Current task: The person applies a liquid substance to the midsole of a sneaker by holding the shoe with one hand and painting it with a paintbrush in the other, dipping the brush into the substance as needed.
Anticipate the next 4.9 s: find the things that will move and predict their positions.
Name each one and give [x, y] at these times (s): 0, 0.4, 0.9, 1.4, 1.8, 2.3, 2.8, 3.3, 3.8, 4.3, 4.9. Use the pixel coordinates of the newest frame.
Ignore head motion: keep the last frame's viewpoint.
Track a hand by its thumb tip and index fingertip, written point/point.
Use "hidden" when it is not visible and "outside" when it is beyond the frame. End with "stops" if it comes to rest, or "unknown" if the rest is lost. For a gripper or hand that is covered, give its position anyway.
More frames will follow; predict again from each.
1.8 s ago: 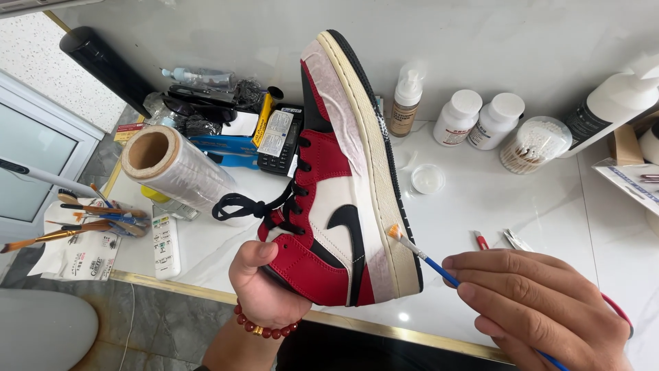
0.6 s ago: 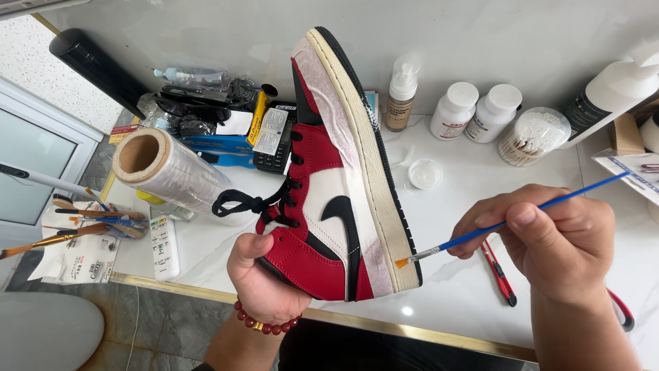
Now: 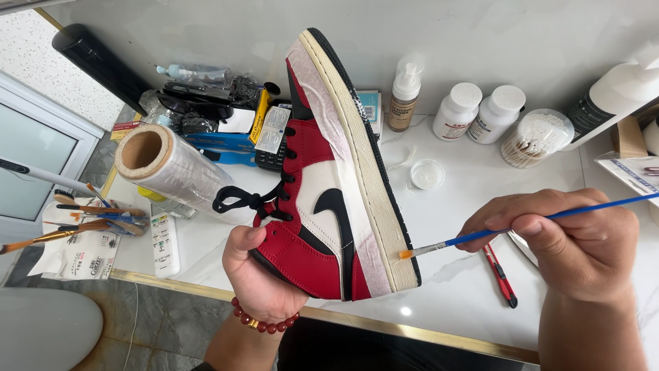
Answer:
red, white and black sneaker: [332, 177] [327, 175] [329, 183] [367, 193] [369, 198] [359, 193] [360, 193] [362, 194] [361, 193] [357, 194] [352, 200]
blue-handled paintbrush: [520, 225] [526, 265] [552, 223] [558, 237] [570, 233] [549, 254] [543, 254] [559, 249] [506, 262] [454, 262] [455, 262]
left hand: [254, 228]/[304, 190] [254, 230]/[303, 188] [259, 238]/[304, 186] [293, 277]/[336, 226] [300, 289]/[340, 234] [305, 287]/[338, 227] [311, 288]/[342, 229] [310, 288]/[340, 229] [296, 253]/[344, 204] [307, 278]/[342, 223] [328, 292]/[345, 229]
right hand: [529, 221]/[501, 221] [549, 254]/[514, 253] [583, 229]/[544, 224] [587, 224]/[563, 217] [615, 238]/[579, 218] [559, 252]/[546, 227] [551, 244]/[539, 222] [573, 248]/[555, 221] [492, 254]/[519, 242] [437, 259]/[459, 266] [445, 255]/[462, 263]

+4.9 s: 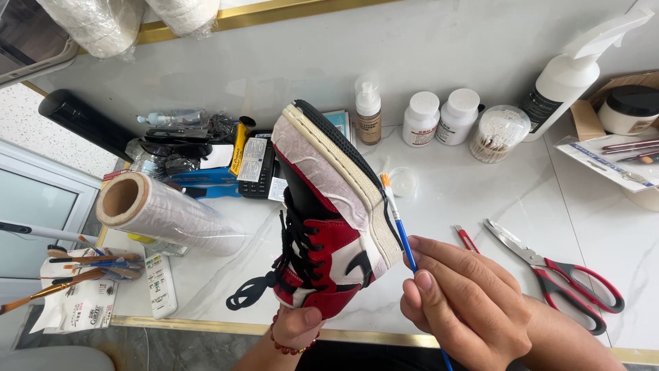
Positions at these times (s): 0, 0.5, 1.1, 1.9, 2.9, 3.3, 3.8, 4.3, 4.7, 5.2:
red, white and black sneaker: [332, 218] [328, 211] [335, 218] [338, 221] [319, 210] [310, 208] [313, 211] [326, 215] [336, 231] [335, 220]
blue-handled paintbrush: [416, 271] [415, 272] [512, 227] [470, 214] [481, 134] [414, 152] [426, 146] [506, 128] [531, 241] [486, 263]
left hand: [317, 312]/[329, 248] [312, 306]/[325, 244] [283, 308]/[319, 256] [285, 313]/[319, 259] [313, 297]/[322, 250] [307, 301]/[315, 258] [300, 303]/[311, 253] [300, 306]/[317, 254] [326, 327]/[333, 276] [289, 324]/[321, 252]
right hand: [407, 265]/[422, 271] [409, 268]/[424, 268] [527, 219]/[513, 223] [469, 200]/[462, 216] [471, 124]/[470, 137] [405, 152]/[417, 158] [415, 144]/[422, 152] [527, 109]/[511, 130] [624, 280]/[573, 234] [502, 284]/[512, 253]

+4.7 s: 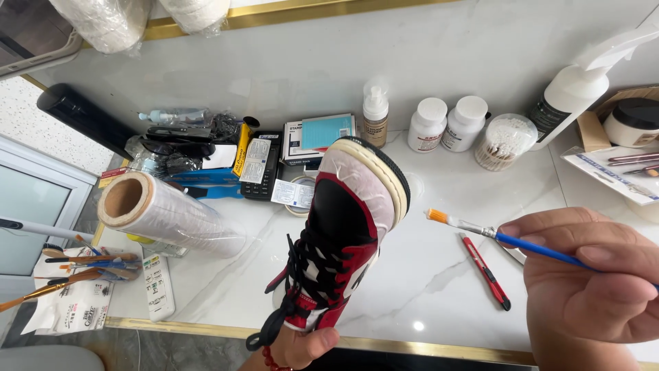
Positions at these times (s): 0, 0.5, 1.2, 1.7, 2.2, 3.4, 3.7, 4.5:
blue-handled paintbrush: [551, 253] [508, 274] [504, 268] [499, 264] [496, 276] [522, 263] [514, 275] [479, 278]
left hand: [331, 333]/[338, 281] [295, 331]/[328, 257] [295, 340]/[333, 263] [293, 337]/[335, 263] [292, 334]/[334, 264] [290, 330]/[331, 268] [288, 330]/[331, 266] [268, 317]/[317, 256]
right hand: [651, 296]/[594, 246] [525, 298]/[534, 265] [508, 283]/[520, 255] [510, 290]/[518, 256] [489, 279]/[501, 256] [561, 273]/[539, 250] [501, 279]/[507, 259] [450, 269]/[460, 256]

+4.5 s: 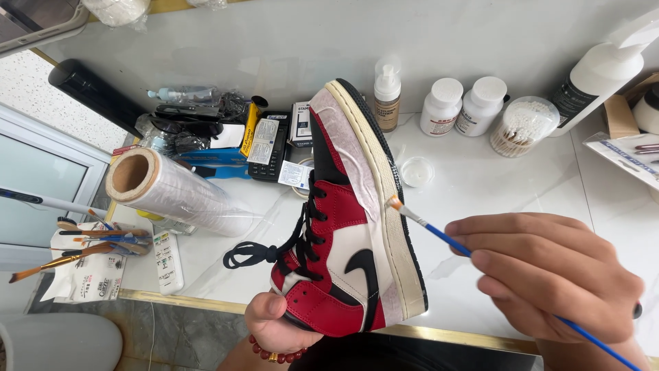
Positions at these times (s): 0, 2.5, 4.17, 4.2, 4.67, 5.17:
red, white and black sneaker: [348, 216] hidden hidden hidden [347, 200] [356, 207]
blue-handled paintbrush: [499, 273] [551, 266] [634, 230] [640, 216] [648, 222] [570, 257]
right hand: [468, 262]/[480, 249] [587, 293]/[580, 253] outside outside outside outside/[624, 251]

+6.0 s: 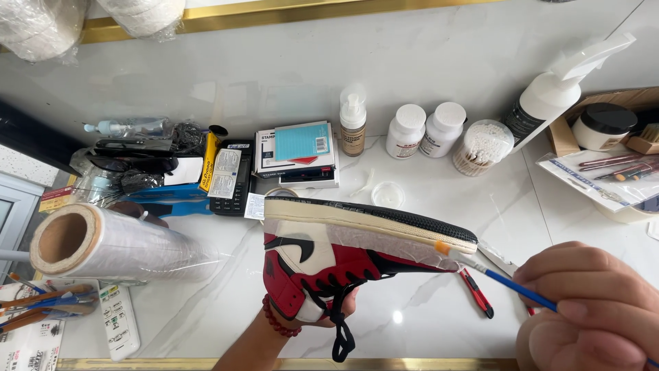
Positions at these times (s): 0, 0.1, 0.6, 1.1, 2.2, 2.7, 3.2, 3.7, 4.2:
red, white and black sneaker: [345, 253] [346, 253] [340, 257] [327, 254] [300, 231] [300, 229] [316, 230] [335, 249] [339, 252]
blue-handled paintbrush: [541, 299] [528, 302] [564, 305] [574, 288] [396, 174] [410, 162] [538, 201] [536, 274] [533, 272]
left hand: [357, 316]/[359, 302] [356, 315]/[357, 296] [350, 302]/[349, 263] [336, 303]/[331, 287] [315, 303]/[305, 273] [313, 303]/[306, 271] [320, 315]/[317, 270] [338, 325]/[341, 289] [340, 329]/[347, 290]
right hand: [614, 326]/[577, 298] [617, 340]/[577, 302] [649, 325]/[597, 302] [648, 298]/[597, 282] [384, 173]/[398, 182] [398, 155]/[404, 167] [606, 196]/[562, 207] [640, 332]/[589, 274] [623, 317]/[571, 272]

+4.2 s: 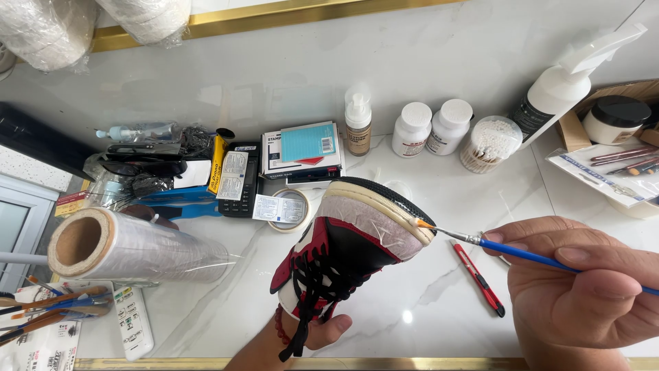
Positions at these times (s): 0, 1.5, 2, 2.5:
red, white and black sneaker: [347, 245] hidden hidden [332, 234]
blue-handled paintbrush: [541, 259] [530, 262] [524, 267] [500, 288]
right hand: [631, 299]/[579, 258] [619, 281]/[573, 248] [587, 273]/[559, 248] [493, 304]/[511, 273]

